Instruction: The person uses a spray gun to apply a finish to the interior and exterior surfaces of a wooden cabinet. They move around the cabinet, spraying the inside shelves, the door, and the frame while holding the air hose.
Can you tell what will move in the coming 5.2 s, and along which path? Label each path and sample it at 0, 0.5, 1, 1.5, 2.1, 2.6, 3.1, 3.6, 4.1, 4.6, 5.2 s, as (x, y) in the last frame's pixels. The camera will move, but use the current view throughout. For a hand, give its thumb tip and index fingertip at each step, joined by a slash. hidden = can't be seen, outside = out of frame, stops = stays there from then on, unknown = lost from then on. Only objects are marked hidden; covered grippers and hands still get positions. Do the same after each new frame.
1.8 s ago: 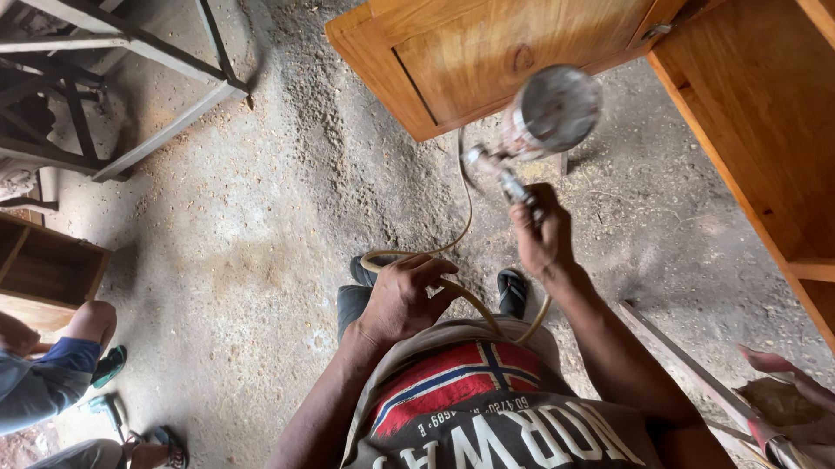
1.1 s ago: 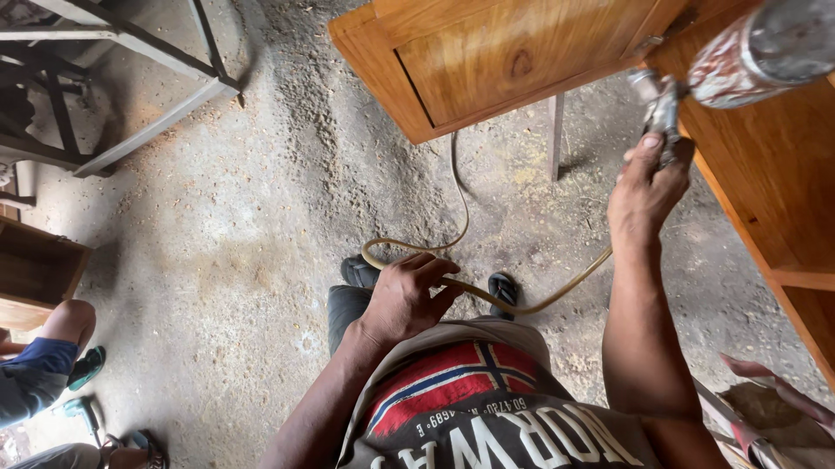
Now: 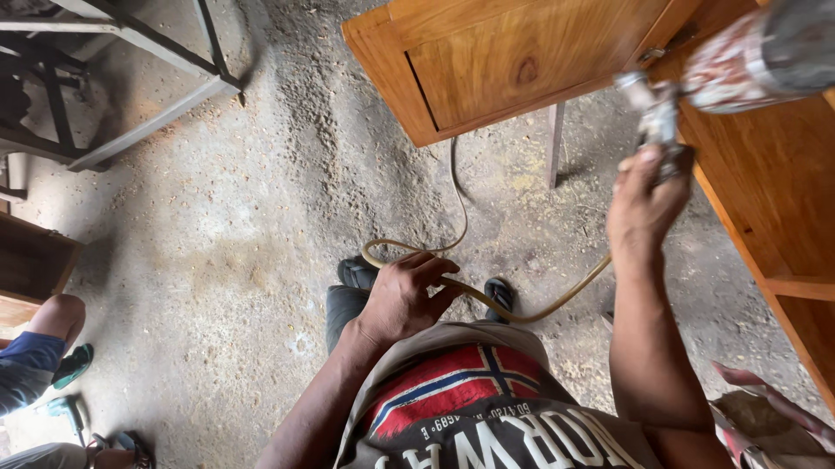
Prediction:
metal spray gun with cup: (705, 83) (583, 97) (809, 79) (778, 102) (748, 125) (732, 122) (771, 126) (697, 156) (674, 161) (512, 200) (516, 197)
long yellowish air hose: (480, 297) (473, 303) (498, 300) (545, 302) (539, 314) (540, 315) (533, 310) (526, 318) (516, 319) (501, 314) (486, 310)
left hand: (456, 293)/(454, 273) (457, 299)/(453, 276) (470, 294)/(470, 278) (516, 306)/(512, 284) (515, 309)/(506, 290) (521, 313)/(512, 292) (514, 307)/(507, 284) (509, 314)/(504, 291) (497, 310)/(494, 289) (490, 309)/(487, 287) (474, 305)/(473, 282)
right hand: (655, 140)/(650, 146) (560, 182)/(550, 188) (744, 138)/(731, 141) outside (693, 202)/(713, 197) (686, 200)/(717, 202) (704, 212)/(729, 199) (653, 213)/(668, 216) (633, 207)/(640, 215) (515, 247)/(525, 242) (522, 251)/(543, 234)

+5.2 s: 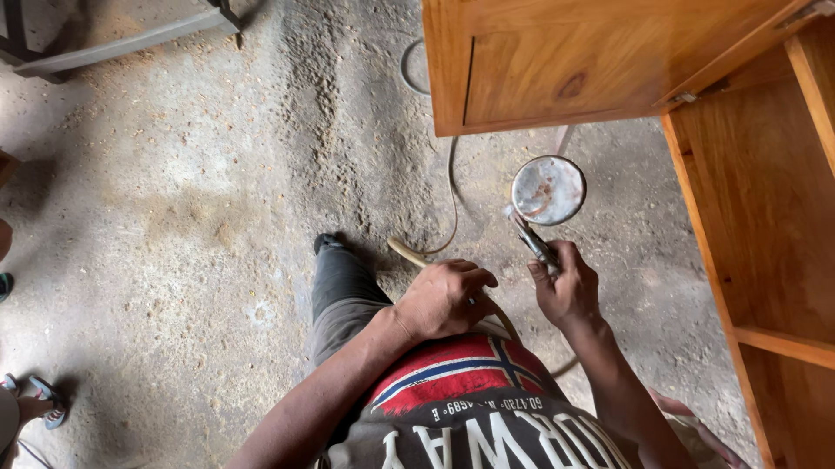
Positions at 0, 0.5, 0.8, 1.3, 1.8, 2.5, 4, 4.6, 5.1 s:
metal spray gun with cup: (538, 208) (653, 144) (510, 132) (367, 132) (472, 55) outside (386, 151) (679, 121) (618, 221)
long yellowish air hose: (501, 317) (424, 268) (291, 217) (118, 145) (169, 100) outside outside (360, 27) (345, 35)
left hand: (490, 310)/(492, 286) (406, 260)/(407, 235) (268, 203)/(281, 183) (118, 119)/(135, 94) (163, 65)/(185, 37) outside outside (344, 9)/outside outside
right hand: (535, 263)/(554, 250) (596, 243)/(607, 229) (451, 233)/(468, 234) (297, 192)/(337, 214) (343, 129)/(376, 189) outside (307, 87)/(363, 144) (586, 100)/(606, 116) (537, 183)/(555, 202)

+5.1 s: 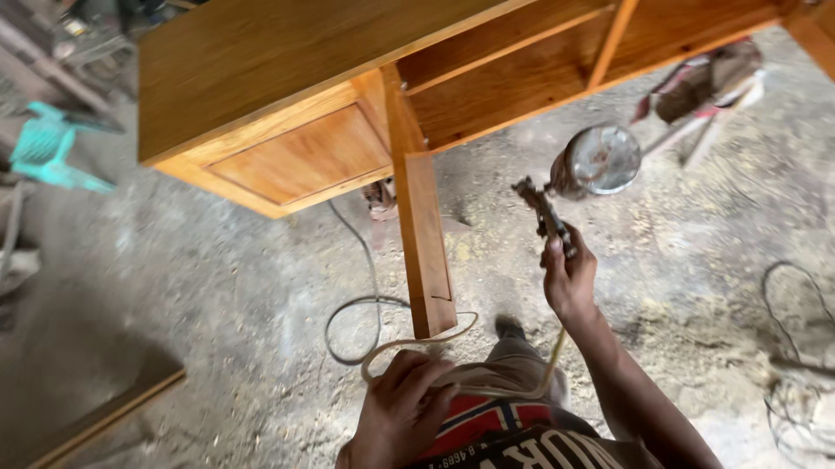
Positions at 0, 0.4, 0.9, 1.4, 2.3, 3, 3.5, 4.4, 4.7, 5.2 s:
metal spray gun with cup: (574, 179) (594, 344) (629, 442) (800, 368) (821, 239) (823, 252) outside (709, 129) (659, 146) (544, 140)
long yellowish air hose: (489, 391) (440, 416) outside (650, 419) (613, 243) (607, 248) (622, 247) (589, 232) (538, 260) (472, 251)
wooden cabinet door with dark knot: (421, 221) (421, 221) (433, 200) (489, 172) (520, 127) (521, 107) (534, 89) (441, 139) stops
pale wooden panel cabinet door: (294, 156) (294, 156) (294, 156) (294, 156) (294, 156) (294, 156) (294, 156) (294, 156) (293, 160) (276, 197)
left hand: (454, 389)/(446, 364) (396, 360)/(395, 325) (461, 354)/(466, 295) (569, 286)/(559, 233) (616, 199)/(612, 150) (619, 179)/(620, 124) (626, 172)/(623, 123) (441, 163)/(411, 154) (421, 126)/(394, 121) (394, 238)/(391, 233)
right hand: (551, 236)/(553, 221) (555, 407)/(583, 370) outside/(622, 465) (766, 441)/(784, 399) (755, 284)/(765, 265) (756, 291)/(776, 279) (770, 294)/(790, 281) (730, 195)/(713, 171) (667, 203)/(668, 190) (550, 194)/(568, 174)

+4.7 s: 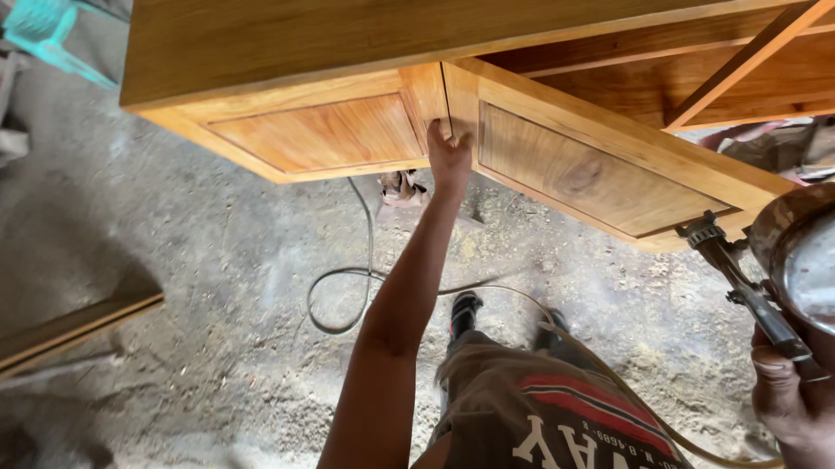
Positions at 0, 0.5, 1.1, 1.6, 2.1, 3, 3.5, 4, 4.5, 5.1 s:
metal spray gun with cup: (772, 267) (634, 225) (511, 211) (538, 215) (538, 284) (439, 195) (381, 125) (400, 156) (402, 185) (403, 189)
long yellowish air hose: (574, 344) (502, 318) (492, 386) (484, 398) (443, 414) (360, 384) (326, 300) (366, 324) (371, 346) (318, 348)
pale wooden panel cabinet door: (313, 133) (284, 185) (249, 270) (225, 304) (189, 284) (185, 262) (185, 262) (185, 262) (186, 251) (179, 263)
left hand: (470, 129)/(440, 113) (413, 267)/(410, 256) (262, 399)/(275, 361) (360, 366)/(323, 355) (234, 359)/(193, 368) (296, 342)/(281, 313) (246, 334)/(242, 306) (241, 339)/(240, 312) (147, 317)/(127, 292) (134, 352)/(125, 320)
right hand: (765, 349)/(761, 317) (626, 304)/(648, 271) (551, 284)/(540, 247) (569, 277)/(561, 261) (543, 353)/(538, 334) (404, 231)/(422, 239) (352, 172)/(388, 176) (381, 197)/(412, 203) (376, 228)/(407, 229) (369, 229)/(391, 227)

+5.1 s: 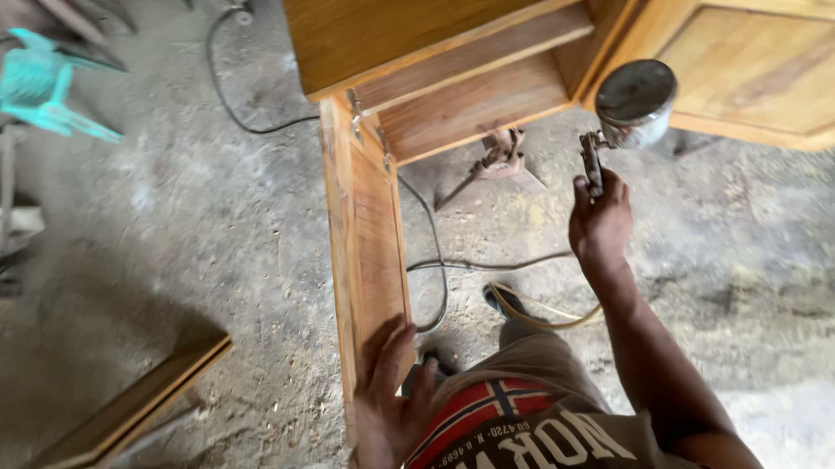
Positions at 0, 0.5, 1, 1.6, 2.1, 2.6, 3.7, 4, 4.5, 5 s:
metal spray gun with cup: (620, 128) outside outside outside (607, 98) (575, 78) (811, 118) outside outside outside
long yellowish air hose: (541, 323) (672, 306) (808, 250) (741, 223) (612, 284) (679, 248) (637, 258) (717, 268) outside outside
wooden cabinet door with dark knot: (757, 68) (757, 68) (767, 45) outside outside outside outside outside (702, 16) (733, 90)
pale wooden panel cabinet door: (368, 267) (366, 228) stops
left hand: (431, 352)/(412, 319) (635, 233)/(628, 204) outside (686, 198)/(682, 166) (584, 224)/(575, 205) (593, 251)/(592, 229) (618, 209)/(612, 187) (786, 119)/(775, 81) outside outside
right hand: (578, 182)/(599, 175) (806, 194)/(776, 187) outside outside (590, 171)/(638, 138) (573, 136)/(613, 126) (721, 175)/(774, 148) outside outside outside

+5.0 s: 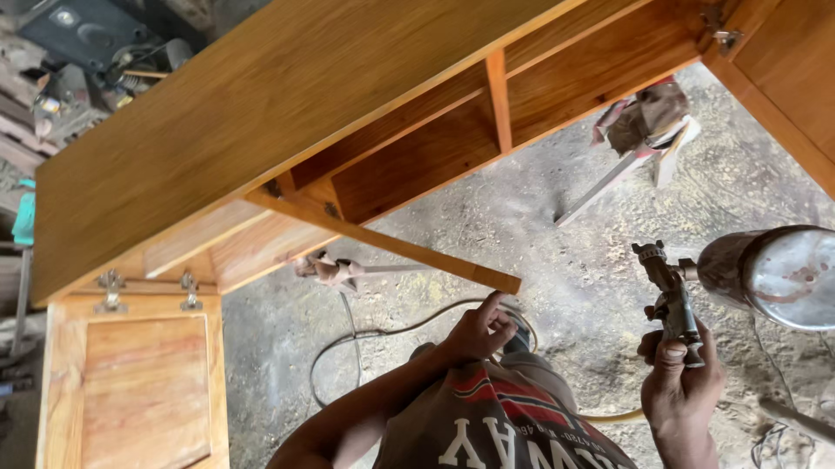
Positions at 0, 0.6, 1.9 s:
metal spray gun with cup: (720, 276) (661, 368) (252, 380)
long yellowish air hose: (607, 418) outside outside
wooden cabinet door with dark knot: (385, 244) (390, 265) (358, 321)
left hand: (511, 330)/(507, 293) (493, 361)/(493, 338) (352, 432)/(351, 421)
right hand: (673, 344)/(668, 304) (614, 438)/(622, 384) (287, 452)/(289, 420)

